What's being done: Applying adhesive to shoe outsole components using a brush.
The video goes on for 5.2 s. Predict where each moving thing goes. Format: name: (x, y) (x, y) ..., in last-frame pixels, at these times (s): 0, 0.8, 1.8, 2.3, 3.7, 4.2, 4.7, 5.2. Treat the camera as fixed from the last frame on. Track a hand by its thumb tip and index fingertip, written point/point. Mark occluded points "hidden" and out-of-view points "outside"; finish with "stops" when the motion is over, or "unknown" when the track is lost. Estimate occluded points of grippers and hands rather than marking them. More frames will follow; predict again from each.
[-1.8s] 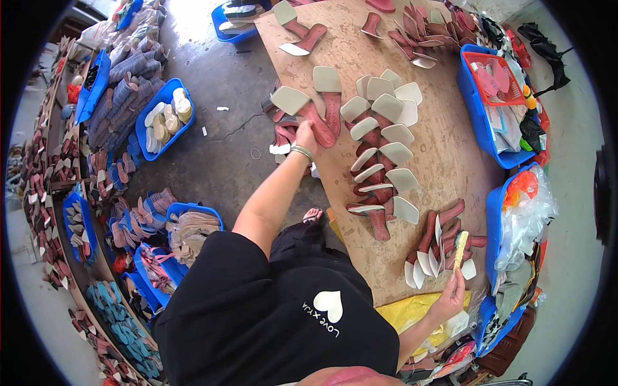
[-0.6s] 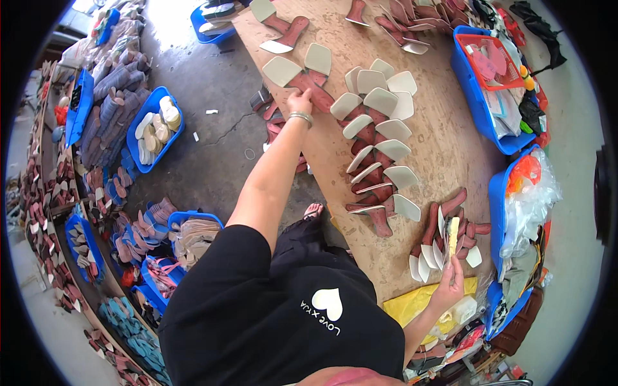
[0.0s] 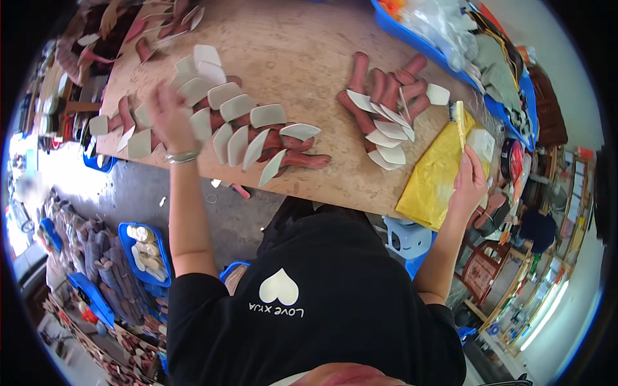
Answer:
yellow-handled glue brush: (460, 127) (460, 212) (467, 178) (477, 179) (465, 174) (461, 190) (473, 180) (475, 191)
red sole with cream pad: (390, 98) (390, 91) (445, 174) (455, 187) (441, 170) (449, 168) (435, 166) (431, 177)
left hand: (167, 87)/(168, 82) (394, 86)/(402, 91) (446, 189)/(439, 186) (451, 200)/(446, 197) (423, 186)/(429, 168) (429, 181)/(437, 163) (414, 182)/(421, 160) (409, 193)/(418, 168)
right hand: (464, 158)/(465, 149) (458, 232)/(459, 229) (466, 190)/(465, 189) (476, 197)/(477, 195) (462, 188)/(463, 186) (464, 209)/(465, 202) (480, 198)/(480, 191) (489, 202)/(487, 195)

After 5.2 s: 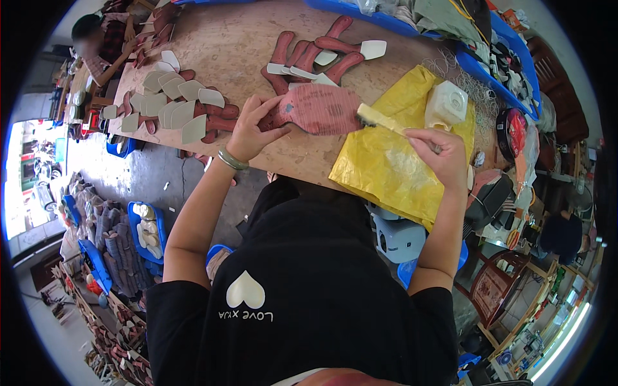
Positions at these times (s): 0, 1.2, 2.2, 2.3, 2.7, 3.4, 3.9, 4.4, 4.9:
yellow-handled glue brush: (382, 121) (347, 85) (166, 102) (169, 102) (205, 101) (324, 96) (414, 167) (439, 135) (427, 148)
red sole with cream pad: (309, 110) (272, 105) (136, 137) (137, 137) (156, 110) (137, 104) hidden hidden hidden
red sole with cream pad: (348, 47) (348, 47) (348, 47) (348, 47) (348, 47) (348, 47) (348, 47) (343, 27) (339, 71)
left hand: (284, 130)/(282, 100) (257, 128)/(244, 100) (147, 135)/(146, 135) (145, 135)/(145, 135) (160, 120)/(154, 116) (276, 41)/(286, 34) (331, 50)/(339, 38) (314, 41)/(320, 22) (331, 72)/(346, 86)
right hand: (415, 137)/(412, 128) (367, 95)/(365, 86) (180, 112)/(174, 105) (183, 111)/(177, 104) (214, 113)/(212, 105) (325, 127)/(331, 120) (412, 188)/(416, 185) (440, 146)/(439, 146) (429, 164)/(430, 161)

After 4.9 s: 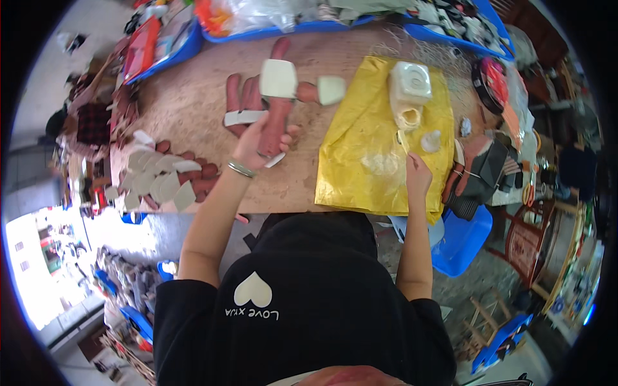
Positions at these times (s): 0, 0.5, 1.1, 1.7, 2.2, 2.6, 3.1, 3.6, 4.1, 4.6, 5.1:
yellow-handled glue brush: (403, 140) (371, 114) (287, 74) (246, 65) (275, 64) (274, 75) (268, 88) (299, 62) (301, 149) (304, 142) (226, 174)
red sole with cream pad: (277, 106) (253, 119) (251, 147) (195, 184) (151, 201) (180, 195) (220, 174) (224, 168) (221, 149) (227, 166) (239, 196)
red sole with cream pad: (314, 92) (314, 92) (314, 92) (265, 117) (286, 113) (276, 117) stops
left hand: (267, 113)/(287, 120) (266, 143)/(259, 133) (276, 174)/(264, 154) (210, 187)/(235, 169) (169, 196)/(186, 173) (196, 198)/(214, 179) (225, 175)/(251, 166) (229, 173)/(252, 163) (236, 167)/(209, 145) (235, 181)/(213, 154) (237, 193)/(217, 161)
right hand: (409, 157)/(410, 153) (380, 137)/(383, 128) (280, 97)/(289, 81) (246, 91)/(253, 75) (277, 86)/(286, 70) (294, 101)/(292, 88) (300, 109)/(293, 101) (321, 99)/(318, 87) (330, 177)/(333, 167) (330, 162)/(332, 153) (255, 167)/(255, 154)

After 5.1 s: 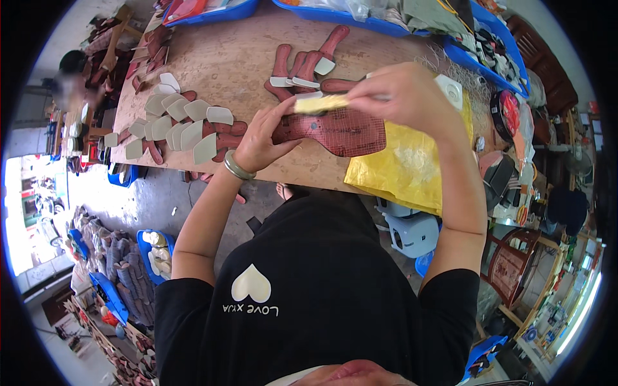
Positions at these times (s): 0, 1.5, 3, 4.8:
yellow-handled glue brush: (323, 103) (263, 87) (446, 140) (442, 118)
red sole with cream pad: (328, 129) (163, 149) hidden hidden
red sole with cream pad: (343, 86) hidden (370, 79) (405, 138)
left hand: (296, 140)/(294, 98) (172, 144)/(175, 150) (349, 87)/(351, 83) (381, 150)/(382, 156)
right hand: (363, 102)/(360, 94) (276, 96)/(277, 93) (448, 154)/(447, 153) (439, 139)/(439, 137)

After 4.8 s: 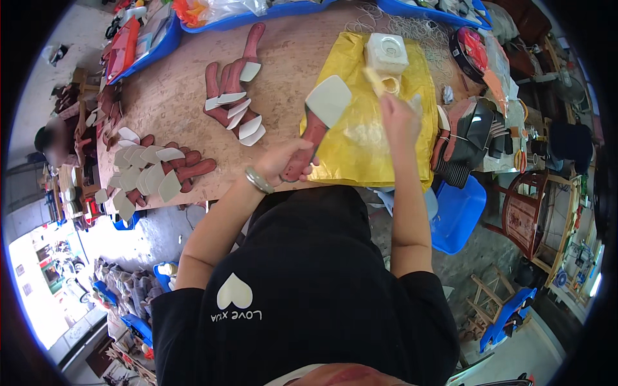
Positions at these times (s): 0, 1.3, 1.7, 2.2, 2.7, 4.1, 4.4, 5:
yellow-handled glue brush: (375, 82) (311, 121) (314, 99) (293, 97) (232, 122) (178, 134) (177, 134) (196, 109)
red sole with cream pad: (316, 127) (271, 110) (264, 128) (247, 144) (237, 144) (131, 179) (132, 202) (129, 194)
left hand: (306, 144)/(314, 149) (262, 142)/(246, 122) (249, 154)/(236, 131) (240, 166)/(225, 144) (231, 164)/(215, 144) (158, 187)/(148, 187) (144, 208)/(143, 207) (142, 199)/(138, 204)
right hand: (378, 108)/(379, 105) (340, 137)/(338, 129) (341, 107)/(339, 101) (320, 95)/(320, 90) (267, 108)/(266, 101) (199, 151)/(195, 143) (191, 145)/(190, 137) (208, 124)/(210, 119)

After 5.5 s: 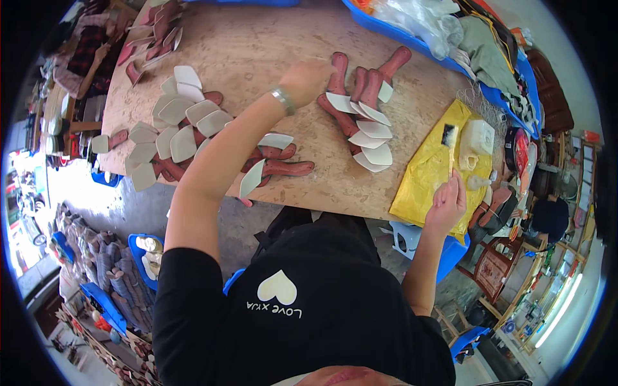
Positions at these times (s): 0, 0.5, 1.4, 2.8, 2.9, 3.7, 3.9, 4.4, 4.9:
yellow-handled glue brush: (451, 147) (467, 199) (468, 173) (469, 162) (469, 163) (467, 179) (463, 182) (445, 194) (406, 150)
red sole with cream pad: (337, 82) (294, 65) (428, 182) (428, 174) (432, 173) (435, 179) (440, 192) (402, 166) (217, 155)
left hand: (323, 78)/(331, 67) (309, 81)/(311, 74) (429, 194)/(426, 193) (418, 197)/(413, 170) (420, 194)/(420, 172) (419, 193)/(427, 171) (424, 201)/(435, 179) (384, 190)/(386, 165) (242, 177)/(228, 177)
right hand: (454, 182)/(452, 171) (469, 219)/(468, 216) (465, 185)/(465, 186) (472, 172)/(470, 171) (470, 173)/(468, 174) (474, 194)/(473, 188) (478, 193)/(475, 184) (462, 203)/(459, 196) (427, 175)/(422, 166)

